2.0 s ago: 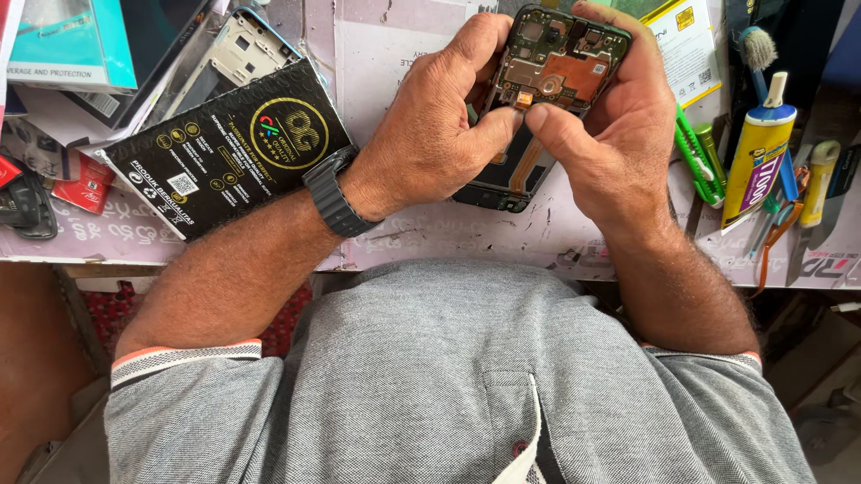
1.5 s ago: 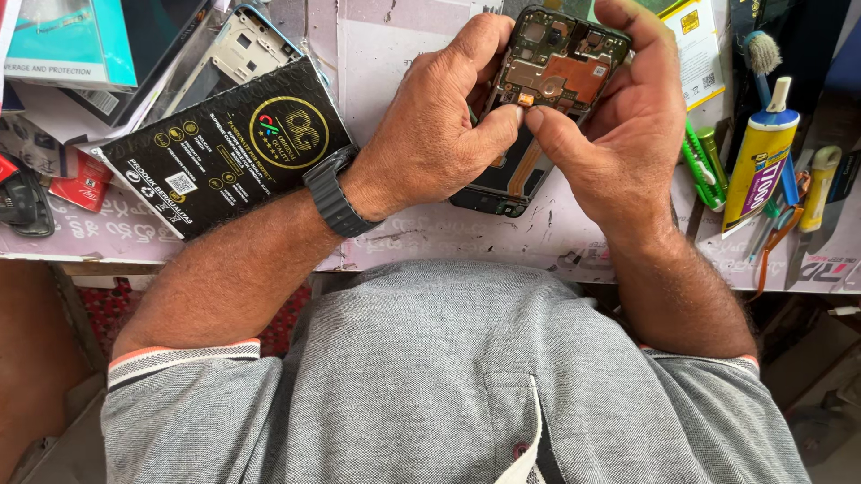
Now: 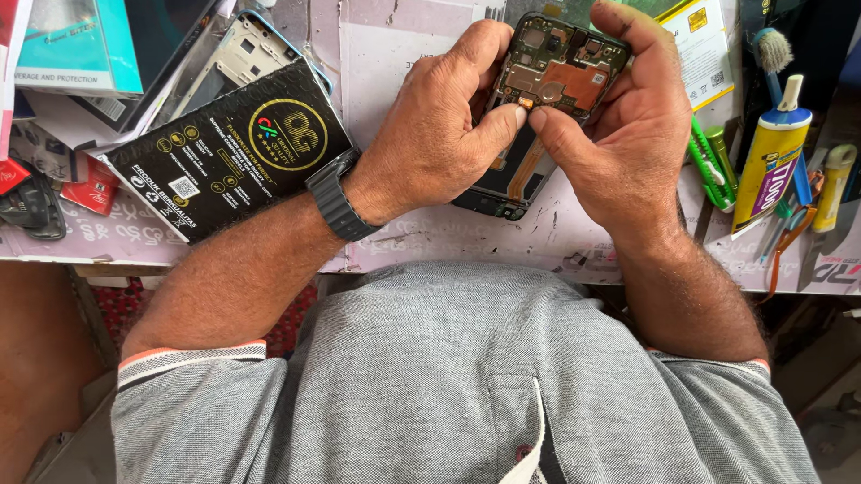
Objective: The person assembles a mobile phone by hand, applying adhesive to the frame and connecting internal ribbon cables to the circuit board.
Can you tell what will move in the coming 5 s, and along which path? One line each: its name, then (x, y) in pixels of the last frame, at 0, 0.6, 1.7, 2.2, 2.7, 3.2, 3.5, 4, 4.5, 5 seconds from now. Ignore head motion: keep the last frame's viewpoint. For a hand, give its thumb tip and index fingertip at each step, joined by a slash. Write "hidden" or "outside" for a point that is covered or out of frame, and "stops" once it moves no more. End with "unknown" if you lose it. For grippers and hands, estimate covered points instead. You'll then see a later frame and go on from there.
left hand: (517, 105)/(512, 56) (508, 107)/(502, 76) (515, 110)/(516, 67) (507, 107)/(517, 59) (506, 107)/(512, 65) (505, 110)/(516, 60) (508, 111)/(513, 64) (513, 114)/(516, 60) (515, 112)/(511, 69) (511, 108)/(508, 70)
right hand: (537, 113)/(602, 7) (534, 116)/(591, 14) (531, 115)/(592, 14) (527, 117)/(587, 17) stops

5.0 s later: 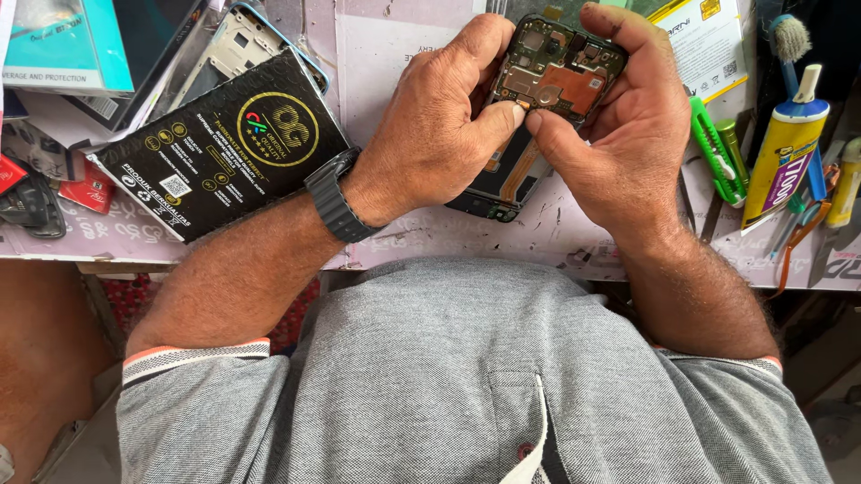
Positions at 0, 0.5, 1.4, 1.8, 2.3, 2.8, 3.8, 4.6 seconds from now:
left hand: (513, 102)/(509, 62) (516, 106)/(514, 56) (519, 105)/(510, 62) (516, 114)/(520, 66) (519, 111)/(534, 63) (516, 106)/(519, 72) (519, 104)/(525, 63) (520, 99)/(526, 59)
right hand: (535, 117)/(591, 10) (535, 118)/(589, 14) (533, 117)/(589, 14) (539, 118)/(589, 20) (557, 114)/(594, 11) (543, 121)/(599, 4) (550, 116)/(603, 5) (561, 91)/(608, 45)

